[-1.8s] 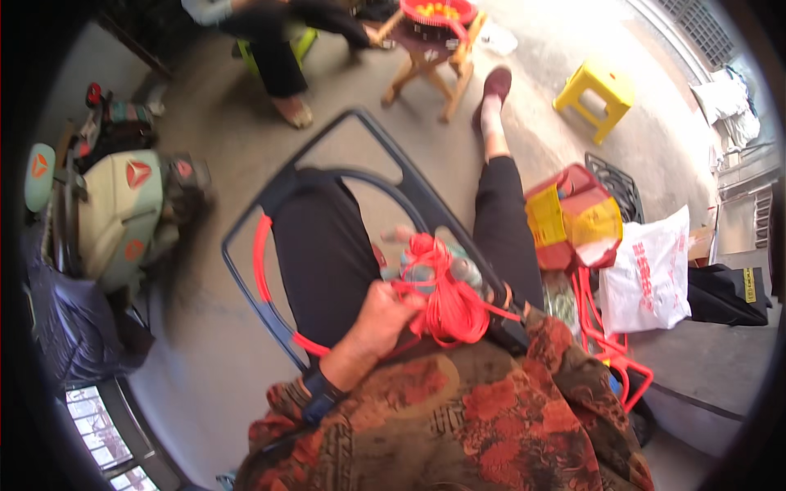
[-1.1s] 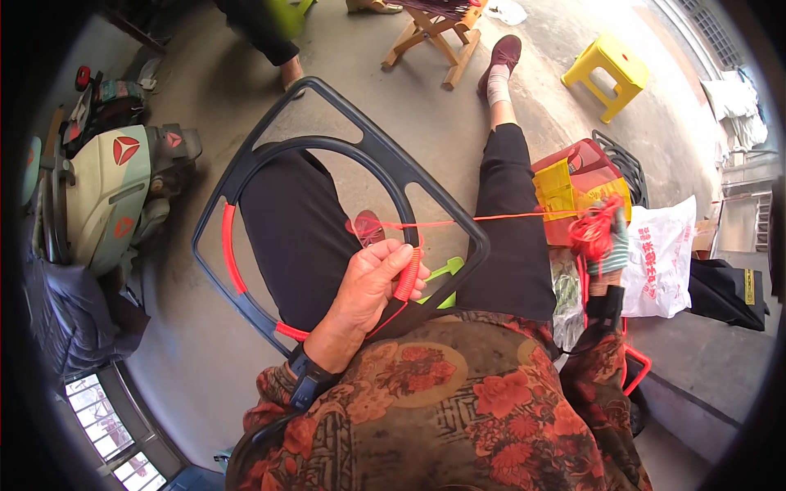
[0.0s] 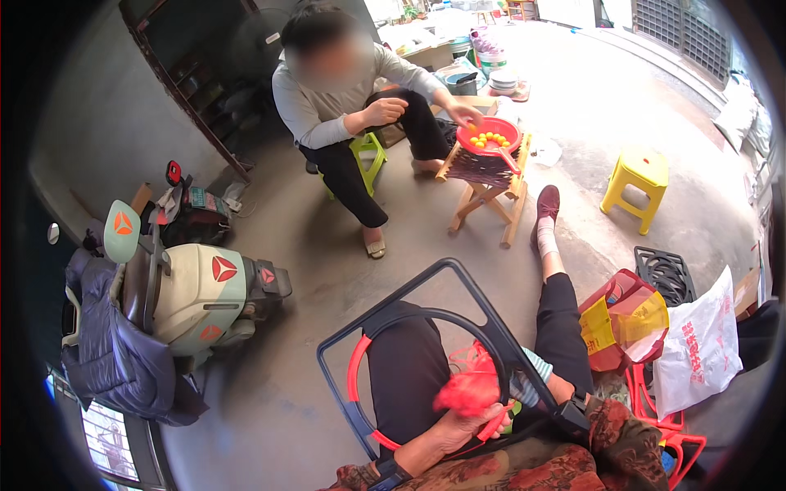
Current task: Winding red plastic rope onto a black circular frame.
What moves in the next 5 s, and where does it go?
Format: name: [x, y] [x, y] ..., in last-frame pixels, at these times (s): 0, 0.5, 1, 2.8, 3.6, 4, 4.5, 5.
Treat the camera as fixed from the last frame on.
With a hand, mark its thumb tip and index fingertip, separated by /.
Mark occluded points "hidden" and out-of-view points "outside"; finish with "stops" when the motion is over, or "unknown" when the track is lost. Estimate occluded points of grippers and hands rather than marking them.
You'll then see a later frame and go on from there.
black plastic frame with circular ring: [424, 374] [411, 382] [413, 379] [410, 375] [434, 371] [442, 372] [435, 375] [418, 383]
bundle of red plastic rope: [469, 384] [520, 398] [546, 413] [521, 411] [465, 405] [511, 406] [510, 406] [634, 356]
left hand: [498, 406]/[507, 406] [489, 405]/[495, 407] [481, 396]/[489, 402] [466, 387]/[470, 388] [490, 403]/[499, 402] [494, 408]/[495, 399] [480, 399]/[482, 401] [458, 389]/[467, 390]
right hand: [500, 340]/[483, 341] [496, 392]/[476, 369] [527, 399]/[515, 378] [500, 387]/[502, 390] [497, 345]/[476, 351] [513, 391]/[469, 359] [502, 393]/[494, 378] [647, 315]/[633, 320]

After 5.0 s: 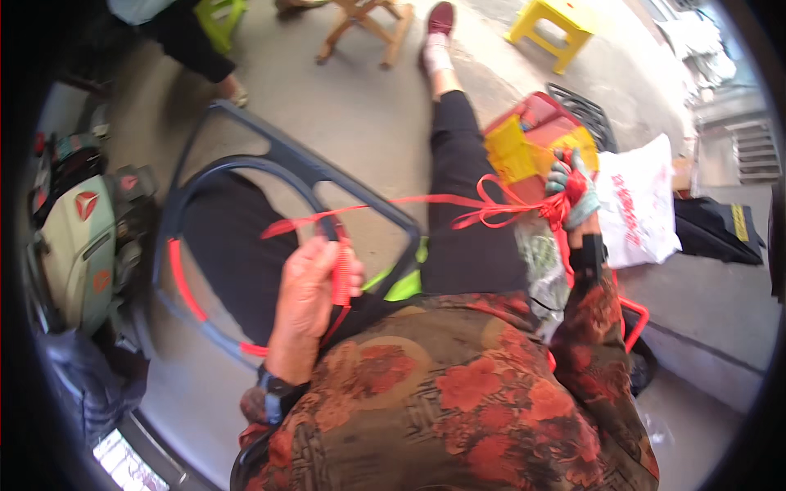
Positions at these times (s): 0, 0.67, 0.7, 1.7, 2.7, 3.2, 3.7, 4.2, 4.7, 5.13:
black plastic frame with circular ring: [273, 245] [243, 251] [247, 250] [273, 237] [247, 246] [246, 244] [240, 253] stops
bundle of red plastic rope: [562, 196] [617, 212] [619, 212] [405, 219] [395, 206] [392, 212] [377, 229] [382, 235] [374, 226] [379, 235]
left hand: [328, 243]/[343, 242] [249, 237]/[273, 224] [258, 235]/[281, 226] [334, 237]/[346, 246] [405, 283]/[398, 244] [462, 265]/[468, 245] [455, 271]/[453, 245] [452, 264]/[461, 235] [444, 260]/[437, 239] [448, 270]/[444, 253]
right hand: [576, 150]/[559, 153] [630, 190]/[621, 196] [630, 187]/[620, 192] [378, 198]/[371, 197] [318, 178]/[344, 185] [322, 183]/[348, 191] [303, 181]/[328, 198] [307, 183]/[331, 201] [303, 186]/[332, 197] [304, 188]/[333, 203]

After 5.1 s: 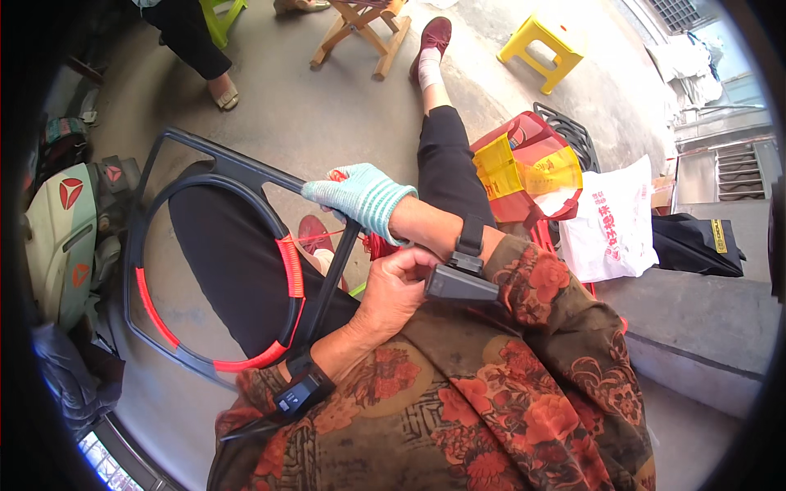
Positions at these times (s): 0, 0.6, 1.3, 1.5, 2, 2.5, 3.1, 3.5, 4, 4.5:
black plastic frame with circular ring: [231, 260] [230, 264] [234, 266] [234, 267] [232, 262] [248, 252] [261, 240] [280, 231] [274, 233] [261, 243]
bundle of red plastic rope: [376, 243] [371, 248] [349, 195] [350, 198] [368, 210] [403, 254] [486, 171] [346, 214] [412, 269] [513, 210]
left hand: [442, 279]/[439, 263] [442, 276]/[439, 271] [431, 287]/[439, 241] [442, 300]/[475, 264] [438, 305]/[443, 263] [310, 245]/[320, 244] [346, 255]/[362, 257] [381, 268]/[390, 275] [379, 270]/[380, 265] [340, 253]/[348, 260]
right hand: [303, 192]/[330, 209] [306, 198]/[336, 210] [322, 208]/[342, 221] [321, 210]/[333, 225] [334, 224]/[344, 235] [359, 204]/[376, 226] [475, 165]/[481, 151] [382, 156]/[372, 153] [380, 240]/[348, 214] [508, 182]/[517, 175]

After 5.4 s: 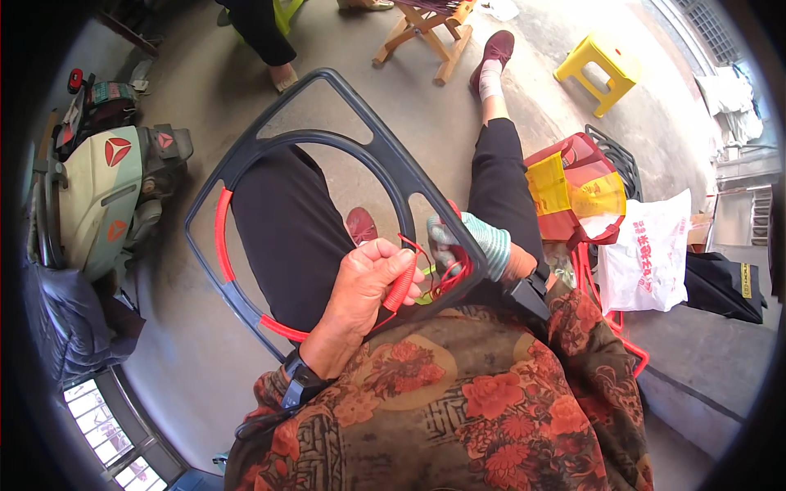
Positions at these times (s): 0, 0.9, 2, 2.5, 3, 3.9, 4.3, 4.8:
bundle of red plastic rope: [456, 258] [465, 278] [453, 260] [570, 220] [488, 240] [392, 215] [457, 259] [455, 266]
left hand: [406, 253]/[404, 260] [398, 247]/[398, 255] [420, 259]/[422, 267] [393, 245]/[400, 255] [402, 250]/[401, 254] [433, 268]/[438, 279] [433, 266]/[440, 268] [409, 257]/[418, 262]
right hand: [434, 232]/[435, 247] [437, 245]/[443, 261] [437, 251]/[419, 220] [600, 184]/[582, 183] [469, 211]/[454, 201] [434, 200]/[425, 191] [457, 213]/[410, 196] [447, 247]/[436, 232]

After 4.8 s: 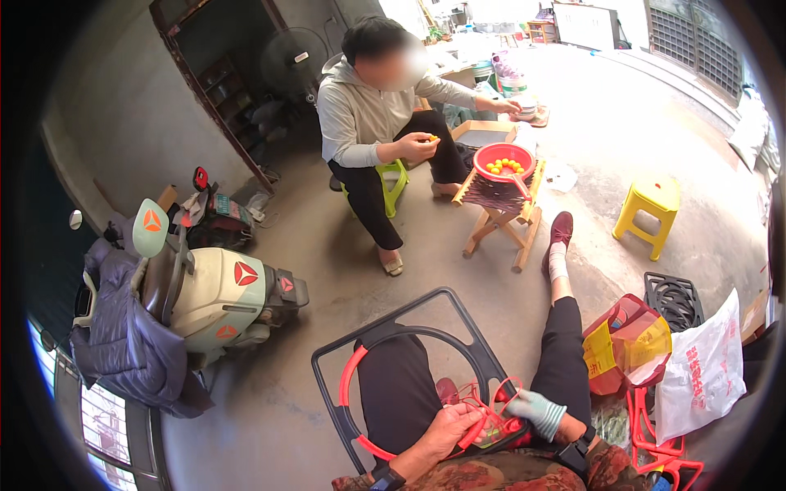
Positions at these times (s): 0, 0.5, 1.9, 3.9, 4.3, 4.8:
black plastic frame with circular ring: [411, 387] [405, 387] [426, 385] [430, 387] [416, 393] [415, 387]
bundle of red plastic rope: [512, 420] [606, 377] [516, 413] [503, 413] [505, 418] [570, 399]
left hand: [476, 412]/[483, 416] [462, 405]/[469, 410] [491, 420]/[499, 418] [488, 425]/[499, 423] [483, 416]/[490, 415] [473, 409]/[481, 414]
right hand: [506, 406]/[501, 396] [619, 365]/[624, 362] [503, 395]/[479, 377] [509, 365]/[487, 371] [500, 402]/[497, 392] [587, 362]/[573, 368]

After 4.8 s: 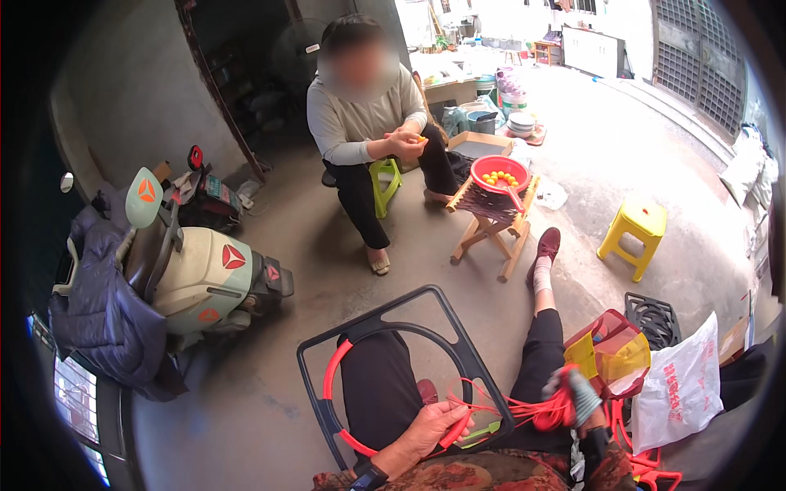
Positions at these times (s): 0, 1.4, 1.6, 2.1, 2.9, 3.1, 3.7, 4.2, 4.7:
black plastic frame with circular ring: [403, 383] [411, 382] [409, 383] [400, 383] [423, 383] [418, 383] [406, 382] [402, 381] [406, 386]
bundle of red plastic rope: [553, 405] [501, 408] [498, 425] [574, 398] [467, 391] [499, 410] [493, 425] [609, 391] [543, 362]
left hand: [460, 408]/[467, 413] [478, 415]/[483, 422] [478, 416]/[485, 420] [461, 409]/[468, 415] [482, 419]/[484, 426] [478, 422]/[486, 426] [470, 410]/[477, 416] [461, 406]/[468, 412] [465, 411]/[469, 417]
right hand: [571, 370]/[557, 375] [494, 364]/[465, 370] [492, 408]/[488, 398] [598, 363]/[587, 367] [502, 367]/[500, 361] [500, 366]/[471, 376] [499, 412]/[489, 406] [628, 360]/[611, 361] [540, 366]/[548, 355]

